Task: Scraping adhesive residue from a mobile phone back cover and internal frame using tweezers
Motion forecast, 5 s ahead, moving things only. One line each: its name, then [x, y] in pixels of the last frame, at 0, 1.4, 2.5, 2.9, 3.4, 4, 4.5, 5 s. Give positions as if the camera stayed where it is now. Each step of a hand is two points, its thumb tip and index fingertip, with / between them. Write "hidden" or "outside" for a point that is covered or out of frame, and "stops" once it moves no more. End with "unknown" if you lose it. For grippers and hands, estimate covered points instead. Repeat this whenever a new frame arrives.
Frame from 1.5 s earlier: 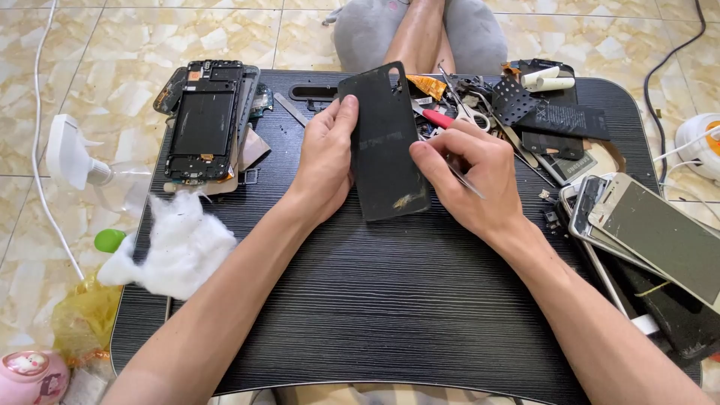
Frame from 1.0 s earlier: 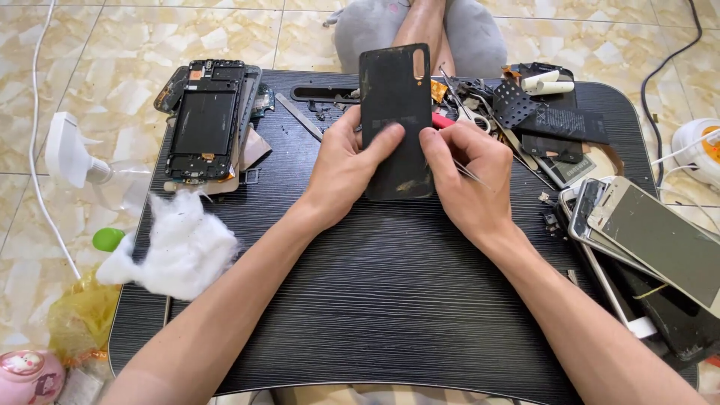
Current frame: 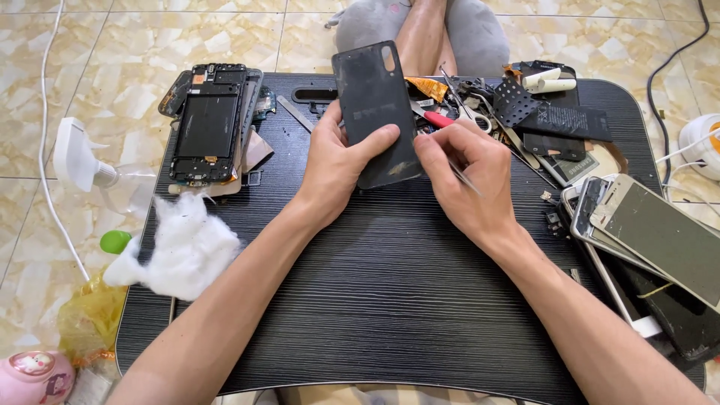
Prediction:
black phone back cover: [376, 114] [366, 110] [346, 103] stops
metal tweezers: [456, 170] [443, 162] [446, 173] [447, 173] [434, 183] [445, 172] stops
left hand: [401, 127]/[381, 106] [374, 117]/[356, 95] [351, 109]/[329, 98] [351, 109]/[329, 98] [351, 111]/[329, 98] stops
right hand: [420, 136]/[422, 159] [400, 151]/[420, 137] [414, 164]/[419, 153] [414, 156]/[423, 155] [403, 163]/[415, 174] [418, 151]/[427, 162] [414, 155]/[423, 164] [412, 159]/[423, 169]

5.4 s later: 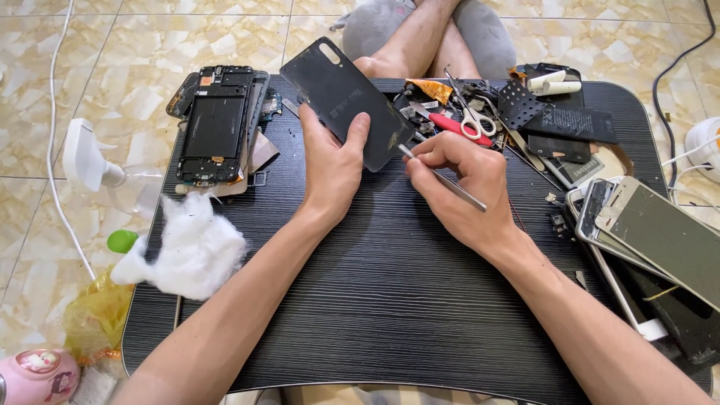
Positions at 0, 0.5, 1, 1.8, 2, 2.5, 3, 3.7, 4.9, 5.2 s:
black phone back cover: [347, 104] [348, 105] [347, 106] [370, 110] [373, 111] [384, 107] [408, 104] [384, 127] [406, 100] [400, 107]
metal tweezers: [442, 178] [440, 182] [442, 176] [463, 156] [447, 164] [445, 180] [469, 167] [461, 176] [472, 165] [468, 168]
left hand: [360, 113]/[337, 97] [360, 114]/[337, 96] [359, 113]/[336, 98] [384, 122]/[364, 93] [381, 121]/[363, 94] [369, 103]/[380, 138] [353, 98]/[357, 138] [361, 116]/[315, 65] [349, 115]/[340, 106] [388, 130]/[367, 118]
right hand: [413, 162]/[421, 170] [411, 163]/[420, 171] [414, 159]/[421, 165] [440, 129]/[443, 119] [402, 149]/[431, 123] [412, 150]/[418, 137] [441, 139]/[440, 134] [423, 160]/[426, 152] [445, 132]/[445, 128] [439, 136]/[439, 133]

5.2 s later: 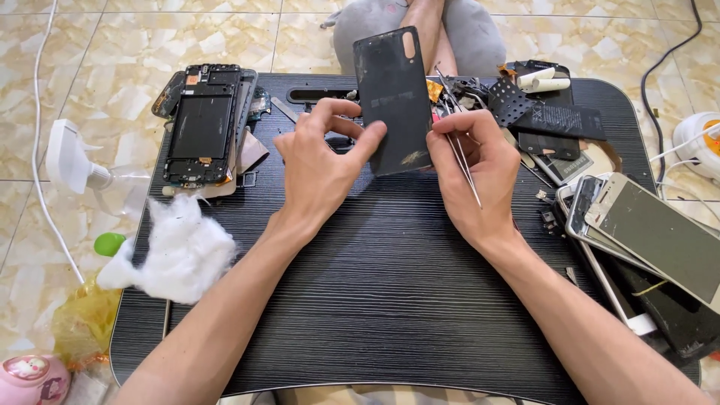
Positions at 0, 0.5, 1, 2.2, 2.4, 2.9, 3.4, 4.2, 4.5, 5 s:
black phone back cover: [395, 102] [392, 98] [396, 102] [395, 103] [388, 106] [392, 104] [399, 101] [405, 96] [402, 101] [434, 134]
metal tweezers: [464, 164] [459, 173] [461, 170] [459, 166] [453, 176] [455, 171] [462, 165] [468, 164] [462, 170] [450, 168]
left hand: [383, 126]/[362, 114] [344, 121]/[342, 101] [379, 132]/[358, 103] [370, 123]/[353, 102] [359, 124]/[349, 102] [353, 125]/[347, 105] [359, 131]/[366, 110] [378, 137]/[364, 116] [373, 136]/[369, 111] [395, 141]/[401, 124]
right hand: [434, 133]/[434, 129] [430, 136]/[428, 134] [430, 136]/[430, 132] [428, 137]/[430, 135] [423, 139]/[422, 138] [428, 138]/[428, 137] [430, 135]/[434, 130] [437, 130]/[441, 125] [426, 134]/[431, 133] [424, 142]/[440, 134]

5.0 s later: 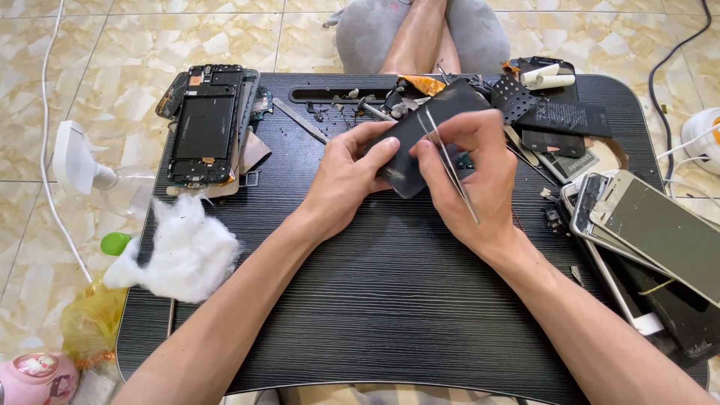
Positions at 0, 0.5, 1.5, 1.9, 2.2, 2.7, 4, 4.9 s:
right hand: [422, 141]/[438, 132] [412, 142]/[424, 148] [409, 145]/[420, 158] [407, 145]/[419, 156] [413, 142]/[423, 154] [417, 140]/[426, 152] [412, 141]/[420, 152] [405, 147]/[414, 157]

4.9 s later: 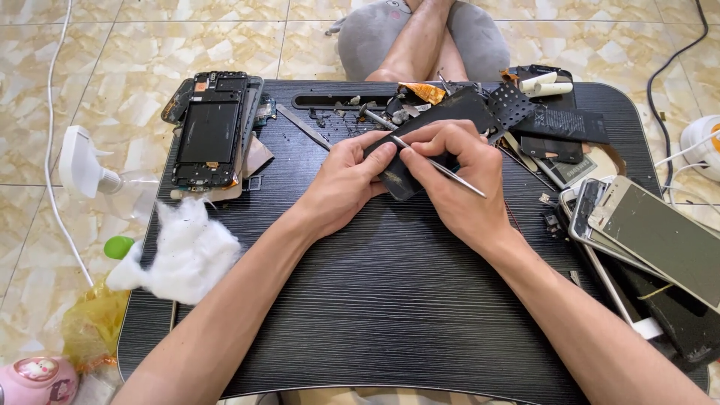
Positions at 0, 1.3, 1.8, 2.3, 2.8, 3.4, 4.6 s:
metal tweezers: [439, 166] [441, 165] [453, 157] [454, 156] [449, 158] [450, 156] [462, 152]
right hand: [406, 150]/[415, 160] [410, 147]/[421, 158] [423, 136]/[432, 150] [422, 137]/[433, 150] [415, 138]/[426, 150] [415, 140]/[425, 152] [419, 131]/[427, 146]

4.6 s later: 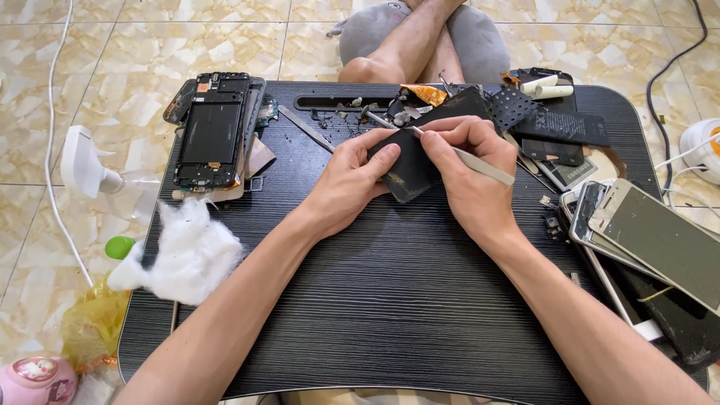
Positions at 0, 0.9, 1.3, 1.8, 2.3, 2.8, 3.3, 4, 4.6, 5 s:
metal tweezers: [464, 155] [472, 152] [468, 153] [456, 160] [464, 154] [462, 154] [458, 157] [477, 150] [477, 147] [467, 152]
left hand: [395, 144]/[409, 134] [396, 144]/[412, 132] [395, 145]/[409, 133] [396, 146]/[410, 134] [397, 145]/[411, 133] [398, 144]/[412, 133] [398, 145]/[411, 133] [409, 162]/[420, 135] stops
right hand: [421, 133]/[429, 149] [432, 129]/[438, 146] [432, 130]/[438, 147] [415, 141]/[426, 159] [426, 133]/[434, 149] [420, 135]/[430, 152] [417, 138]/[429, 154] [437, 124]/[443, 145] [438, 125]/[443, 145] [425, 131]/[432, 150]

